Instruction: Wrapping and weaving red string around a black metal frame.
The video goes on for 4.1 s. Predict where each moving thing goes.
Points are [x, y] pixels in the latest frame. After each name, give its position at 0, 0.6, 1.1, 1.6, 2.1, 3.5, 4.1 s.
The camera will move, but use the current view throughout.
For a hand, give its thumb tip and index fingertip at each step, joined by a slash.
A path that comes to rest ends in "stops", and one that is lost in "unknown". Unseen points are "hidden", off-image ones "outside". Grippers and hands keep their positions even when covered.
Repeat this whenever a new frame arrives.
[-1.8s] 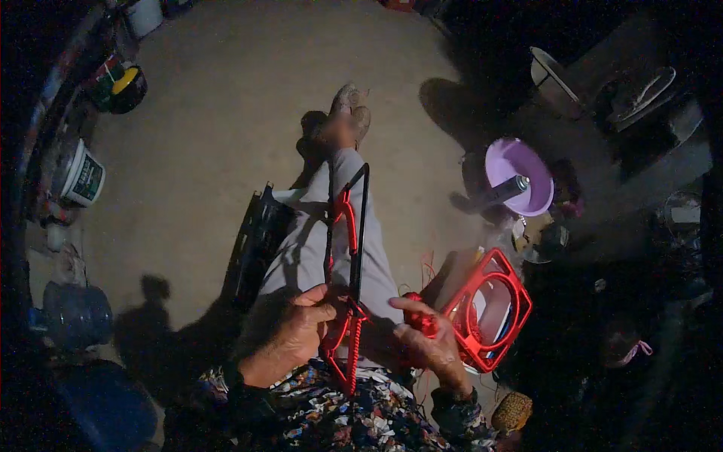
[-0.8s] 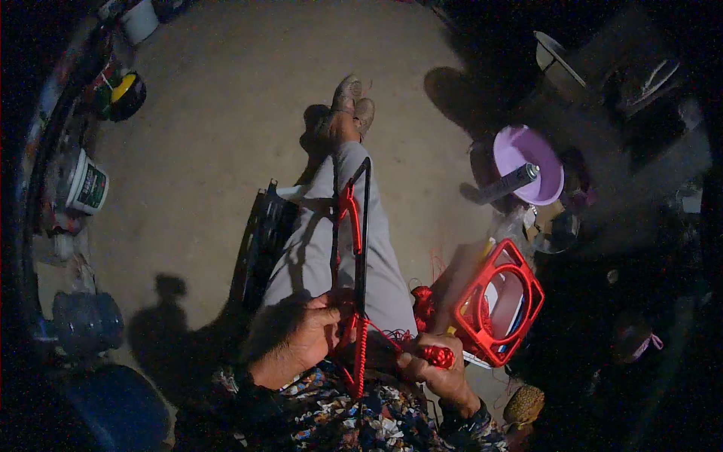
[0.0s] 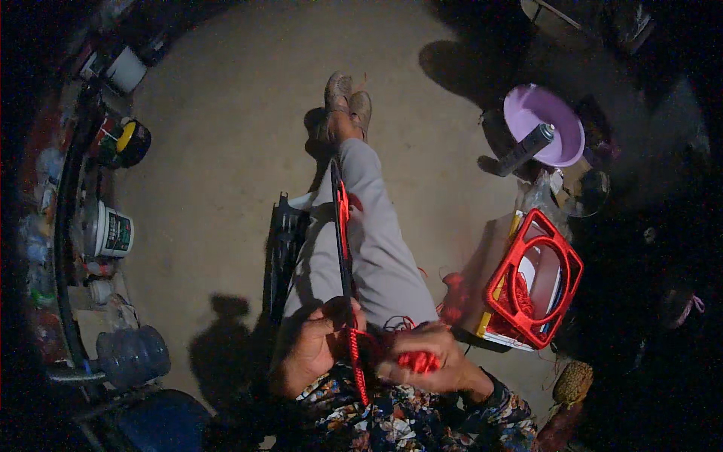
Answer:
black metal frame with red insert and wrapping: [347, 277] [349, 274] [354, 274] [358, 277] [366, 278] [333, 282] [333, 282]
bundle of red string: [416, 362] [396, 328] [399, 322] [403, 335] [461, 293] [392, 298] [377, 296]
left hand: [339, 313]/[355, 307] [339, 319]/[355, 302] [347, 316]/[358, 302] [347, 317]/[361, 302] [360, 316]/[375, 299] [397, 299]/[395, 261] [376, 301]/[378, 280]
right hand: [379, 374]/[393, 363] [371, 341]/[365, 323] [377, 337]/[377, 324] [393, 346]/[383, 327] [451, 301]/[450, 293] [422, 266]/[396, 227] [393, 284]/[379, 267]

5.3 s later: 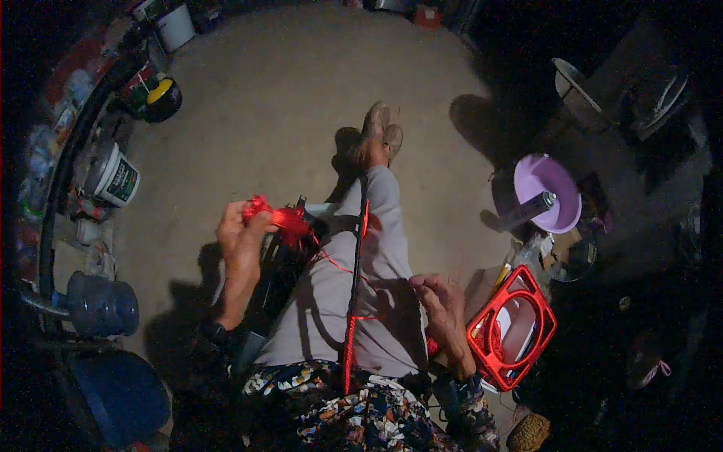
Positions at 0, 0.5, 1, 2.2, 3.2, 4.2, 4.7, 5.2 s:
black metal frame with red insert and wrapping: [356, 285] [356, 285] [361, 277] [371, 285] [398, 294] [370, 286] [372, 298] [372, 298]
bundle of red string: [277, 219] [362, 258] [431, 320] [419, 337] [430, 339] [415, 334] [421, 310] [392, 280]
left hand: [267, 214]/[262, 205] [346, 251]/[349, 238] [351, 314]/[369, 313] [358, 319]/[373, 319] [390, 324]/[402, 331] [353, 319]/[365, 311] [336, 299]/[345, 287] [388, 317]/[398, 278]
right hand: [420, 293]/[413, 284] [364, 282]/[367, 263] [413, 327]/[413, 331] [407, 357]/[416, 366] [417, 350]/[419, 335] [397, 349]/[396, 352] [405, 328]/[404, 316] [391, 308]/[400, 264]

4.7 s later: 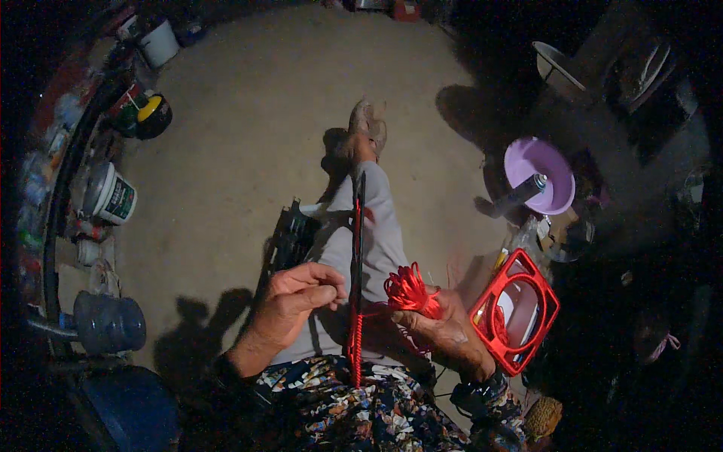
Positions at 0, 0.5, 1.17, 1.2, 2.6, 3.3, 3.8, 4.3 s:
bundle of red string: [412, 297] [380, 269] [361, 187] [368, 190] [375, 296] [523, 351] [457, 337] [420, 328]
left hand: [327, 292]/[337, 280] [375, 305]/[384, 267] [329, 169]/[360, 137] [332, 166]/[366, 135] [343, 303]/[362, 263] [344, 310]/[361, 287] [345, 309]/[366, 297] [342, 305]/[370, 304]
right hand: [398, 316]/[397, 304] [381, 297]/[386, 253] [427, 266]/[418, 213] [414, 273]/[406, 223] [365, 308]/[358, 294] [579, 319]/[561, 322] [447, 337]/[451, 322] [383, 352]/[389, 340]

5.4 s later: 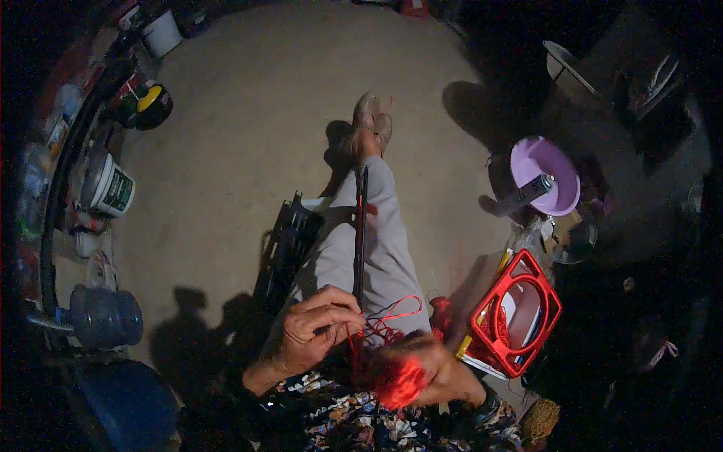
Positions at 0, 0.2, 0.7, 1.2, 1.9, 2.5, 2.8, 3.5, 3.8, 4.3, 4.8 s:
black metal frame with red insert and wrapping: [359, 275] [359, 275] [359, 275] [359, 275] [359, 275] [359, 275] [362, 278] [362, 275] [367, 276] [367, 278] [371, 283]
bundle of red string: [398, 377] [438, 288] [384, 307] [370, 299] [353, 294] [523, 326] [485, 325] [443, 327] [453, 329] [409, 322] [421, 327]
left hand: [354, 328]/[360, 318] [343, 312]/[348, 314] [334, 300]/[344, 308] [335, 306]/[331, 309] [335, 305]/[328, 303] [331, 289]/[341, 292] [350, 303]/[369, 304] [350, 302]/[364, 292] [357, 302]/[369, 293] [361, 306]/[371, 302] [361, 312]/[379, 308]
right hand: [387, 391]/[371, 362] [424, 299]/[423, 286] [375, 324]/[382, 304] [358, 312]/[352, 294] [355, 319]/[350, 287] [556, 294]/[543, 298] [480, 326]/[478, 321] [431, 342]/[432, 335] [442, 340]/[444, 326] [386, 338]/[391, 345] [403, 342]/[416, 348]

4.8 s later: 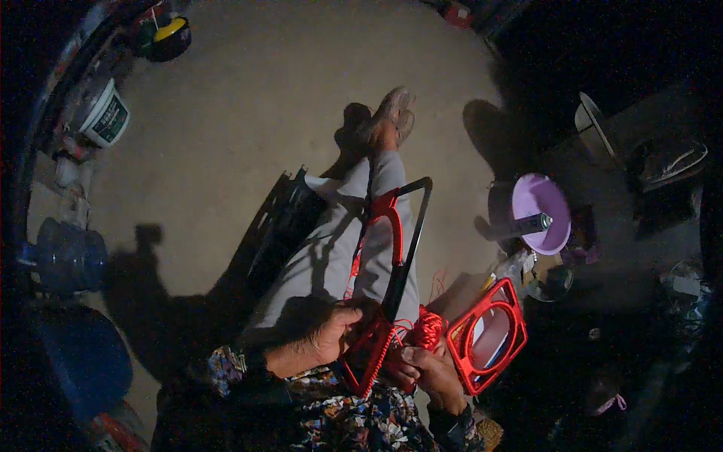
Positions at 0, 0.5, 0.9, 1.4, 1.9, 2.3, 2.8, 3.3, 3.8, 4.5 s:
black metal frame with red insert and wrapping: [381, 284] [389, 291] [389, 291] [380, 283] [373, 279] [370, 281] [369, 280] [367, 276] [361, 273] [382, 282]
bundle of red string: [424, 337] [433, 357] [429, 361] [458, 358] [528, 417] [530, 406] [531, 403] [526, 398] [510, 391] [495, 368]
left hand: [364, 312]/[382, 310] [378, 321]/[390, 318] [373, 319]/[384, 320] [360, 305]/[374, 316] [353, 304]/[361, 312] [353, 302]/[364, 308] [355, 299]/[363, 308] [355, 299]/[363, 304] [352, 296]/[358, 301] [452, 344]/[454, 332]
right hand: [404, 349]/[414, 356] [412, 369]/[420, 364] [405, 371]/[416, 367] [442, 366]/[446, 358] [552, 388]/[557, 394] [577, 398]/[569, 403] [576, 391]/[568, 397] [571, 386]/[564, 391] [552, 379]/[545, 383] [540, 351]/[534, 358]

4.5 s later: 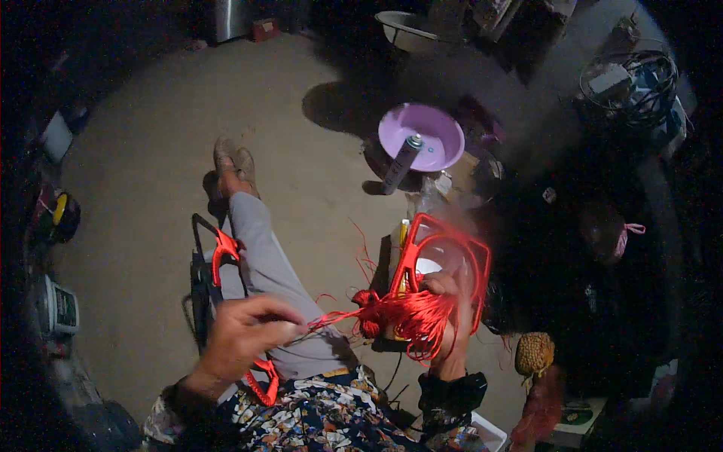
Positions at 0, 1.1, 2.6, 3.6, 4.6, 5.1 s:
bundle of red string: [420, 314] [407, 324] [359, 325] [377, 313] [464, 298] [459, 307]
left hand: [287, 330]/[291, 318] [365, 331]/[366, 324] [329, 320]/[326, 309] [305, 311]/[313, 299] [315, 321]/[315, 305] [316, 330]/[317, 329]
right hand: [465, 267]/[457, 279] [477, 259]/[459, 278] [343, 310]/[342, 305] [368, 289]/[365, 291] [512, 261]/[502, 270] [506, 263]/[495, 270]

